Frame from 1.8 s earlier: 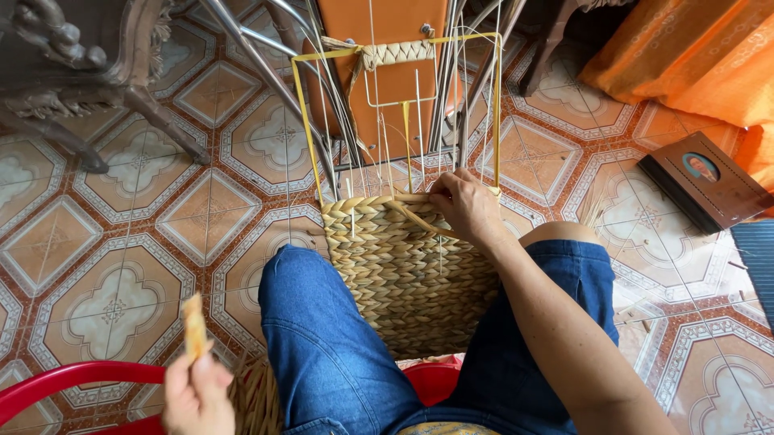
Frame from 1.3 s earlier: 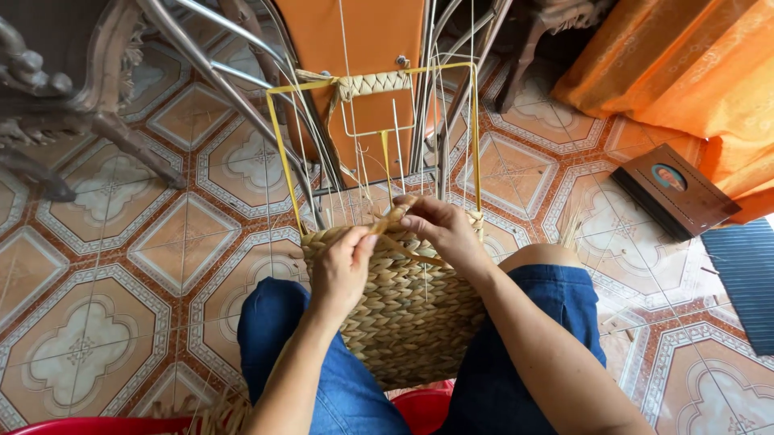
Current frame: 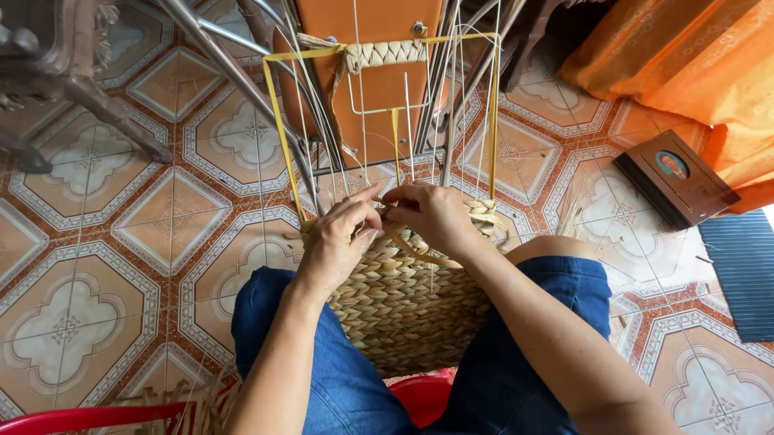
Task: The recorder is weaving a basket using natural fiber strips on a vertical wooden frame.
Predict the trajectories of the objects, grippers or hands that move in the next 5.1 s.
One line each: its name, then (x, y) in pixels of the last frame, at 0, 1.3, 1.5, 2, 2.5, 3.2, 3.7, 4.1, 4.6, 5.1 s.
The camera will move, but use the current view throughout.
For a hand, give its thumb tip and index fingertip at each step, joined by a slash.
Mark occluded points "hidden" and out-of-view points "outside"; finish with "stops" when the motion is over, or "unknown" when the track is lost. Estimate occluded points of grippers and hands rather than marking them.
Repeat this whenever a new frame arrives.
long dried fiber strip: (381, 208) (428, 110) (368, 124) (402, 167) (473, 188) (436, 191) (481, 179) (524, 195) (499, 125) (445, 215)
left hand: (377, 228)/(372, 218) (393, 202)/(387, 199) (388, 204)/(388, 199) (391, 211)/(393, 210) (392, 205)/(397, 198) (406, 203)/(405, 202) (403, 202)/(401, 193) (402, 200)/(410, 199) (418, 197)/(421, 196) (420, 203)/(418, 200)
right hand: (391, 213)/(390, 201) (404, 190)/(407, 180) (407, 189)/(403, 167) (436, 205)/(427, 203) (483, 199)/(479, 191) (440, 193)/(442, 180) (438, 184)/(434, 185) (452, 191)/(445, 190) (461, 209)/(481, 205) (455, 228)/(461, 224)

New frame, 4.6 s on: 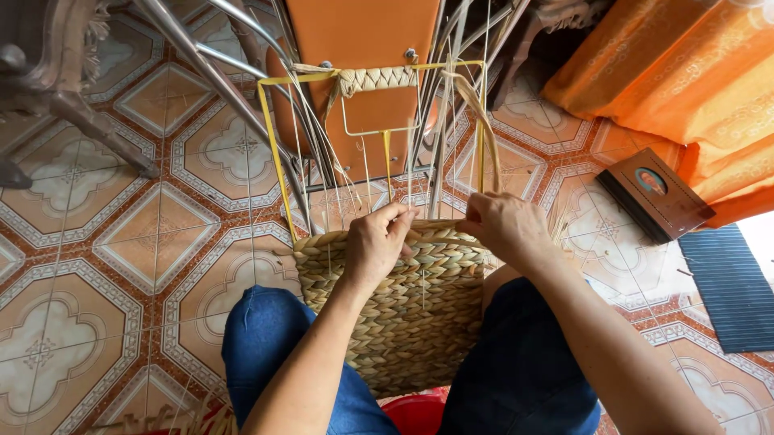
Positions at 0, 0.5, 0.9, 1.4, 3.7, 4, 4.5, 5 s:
long dried fiber strip: (490, 145) (438, 231) (437, 216) (437, 212) (440, 227) (441, 223) (454, 227) (454, 227)
thin pale fiber strip: hidden hidden hidden hidden (174, 361) (246, 254) (463, 192) (502, 243)
thick yellowish fiber strip: hidden hidden hidden hidden (148, 414) (228, 381) (378, 300) (374, 263)
left hand: (412, 214)/(415, 213) (414, 220)/(412, 216) (420, 219)/(416, 216) (418, 215)/(418, 215) (164, 429)/(164, 424) (237, 317)/(247, 305) (414, 252)/(419, 258) (394, 220)/(401, 211)
right hand: (454, 225)/(474, 221) (449, 244)/(454, 240) (441, 216)/(440, 204) (444, 217)/(440, 189) (458, 223)/(473, 222) (459, 221)/(473, 220) (487, 175)/(469, 172) (514, 181)/(508, 183)

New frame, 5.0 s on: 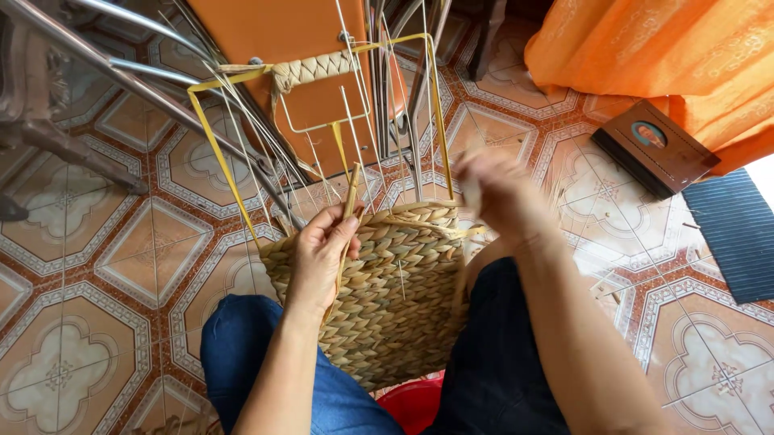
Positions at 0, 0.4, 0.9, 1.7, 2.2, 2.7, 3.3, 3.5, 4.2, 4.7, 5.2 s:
thin pale fiber strip: (467, 230) (376, 264) (384, 264) (701, 14) (504, 204) (510, 202) (501, 193) (501, 191) (480, 131) (494, 95) (451, 208)
thick yellowish fiber strip: (339, 266) (342, 257) (355, 259) (319, 243) (382, 266) (364, 342) stops
left hand: (354, 218)/(362, 208) (360, 220)/(351, 216) (374, 234)/(368, 226) (345, 233)/(354, 226) (381, 242)/(390, 247) (398, 204)/(392, 201) (403, 224)/(395, 223) (388, 201)/(381, 200) (406, 204)/(399, 206) (404, 200)/(403, 202) (414, 195)/(418, 199)
right hand: (471, 162)/(465, 165) (377, 231)/(371, 213) (384, 216)/(379, 215) (694, 60)/(680, 57) (418, 207)/(416, 201) (421, 202)/(419, 195) (400, 212)/(399, 200) (404, 207)/(409, 196) (422, 191)/(422, 186) (465, 171)/(448, 178) (455, 203)/(471, 195)

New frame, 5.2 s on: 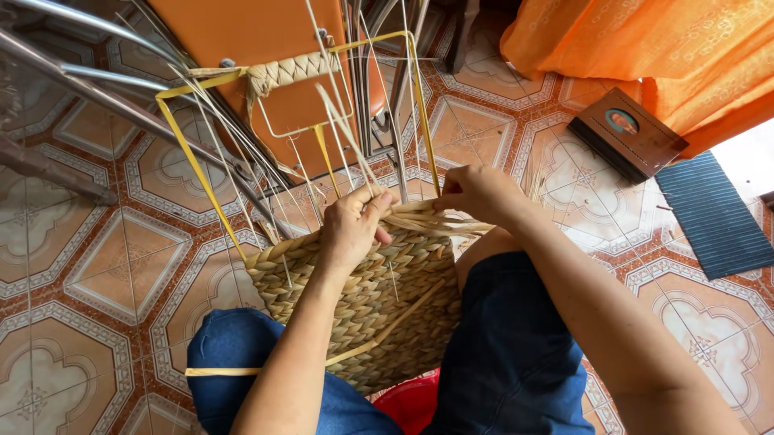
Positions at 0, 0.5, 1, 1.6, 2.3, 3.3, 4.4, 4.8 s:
thin pale fiber strip: (429, 208) (418, 209) (425, 148) (466, 122) (434, 204) (439, 136) (450, 196) (440, 203)
left hand: (391, 197)/(395, 201) (383, 200)/(380, 184) (400, 202)/(391, 213) (404, 197)/(402, 199) (392, 197)/(380, 188) (412, 199)/(409, 195) (397, 172)/(396, 167) (414, 194)/(410, 180)
right hand: (433, 202)/(449, 193) (421, 226)/(432, 210) (414, 202)/(412, 193) (465, 173)/(452, 179) (433, 202)/(442, 194) (432, 148)/(426, 149) (454, 198)/(465, 190) (452, 210)/(457, 207)

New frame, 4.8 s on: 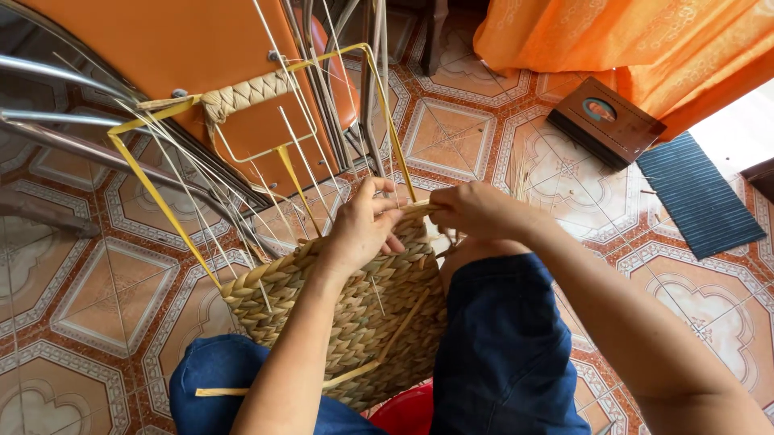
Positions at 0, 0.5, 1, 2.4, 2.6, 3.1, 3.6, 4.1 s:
woven basket on yellow wire frame: (327, 260) (325, 257) (327, 258) (330, 257) (331, 255) (330, 259) (329, 256) (334, 282)
thin pale fiber strip: (423, 209) (422, 156) (422, 123) (465, 159) (487, 127) (408, 106) (458, 159) (469, 176)
left hand: (395, 202)/(391, 187) (411, 197)/(404, 200) (401, 186)/(398, 194) (391, 179)/(386, 173) (424, 191)/(423, 186) (408, 183)/(410, 189) (392, 193)/(391, 182) (391, 207)/(378, 212)
right hand: (435, 215)/(441, 211) (430, 183)/(429, 189) (403, 181)/(399, 180) (460, 159)/(455, 160) (433, 189)/(426, 181) (426, 193)/(422, 187) (417, 195)/(408, 192) (412, 221)/(409, 209)

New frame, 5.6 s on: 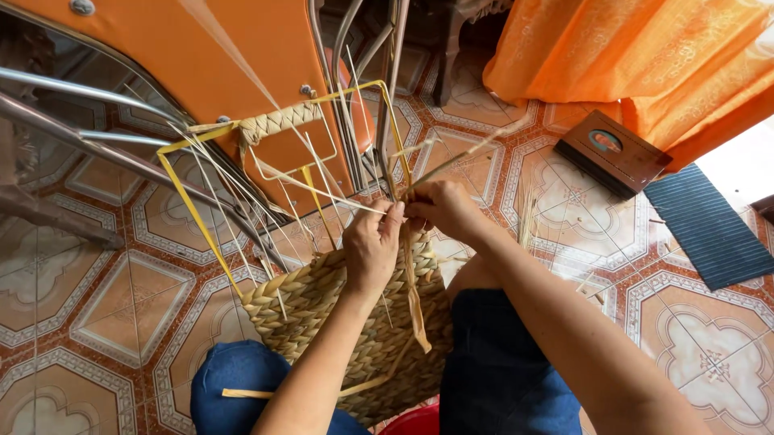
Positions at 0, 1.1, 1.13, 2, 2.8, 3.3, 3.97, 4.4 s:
woven basket on yellow wire frame: (339, 272) (344, 277) (343, 276) (337, 262) (343, 266) (341, 259) (341, 264) (345, 257)
thin pale fiber strip: (460, 157) (405, 204) (407, 206) (396, 223) (399, 225) (392, 234) (384, 264) (383, 263)
left hand: (399, 205)/(396, 212) (388, 231)/(380, 228) (385, 235)/(378, 234) (381, 237)/(379, 227) (406, 247)/(389, 244) (387, 209)/(387, 206) (365, 236)/(361, 228) (360, 279)/(357, 273)
right hand: (407, 207)/(405, 204) (404, 213)/(405, 207) (404, 213)/(405, 206) (400, 207)/(395, 194) (396, 209)/(396, 203) (399, 209)/(401, 206) (388, 216)/(388, 207) (390, 206)/(391, 201)

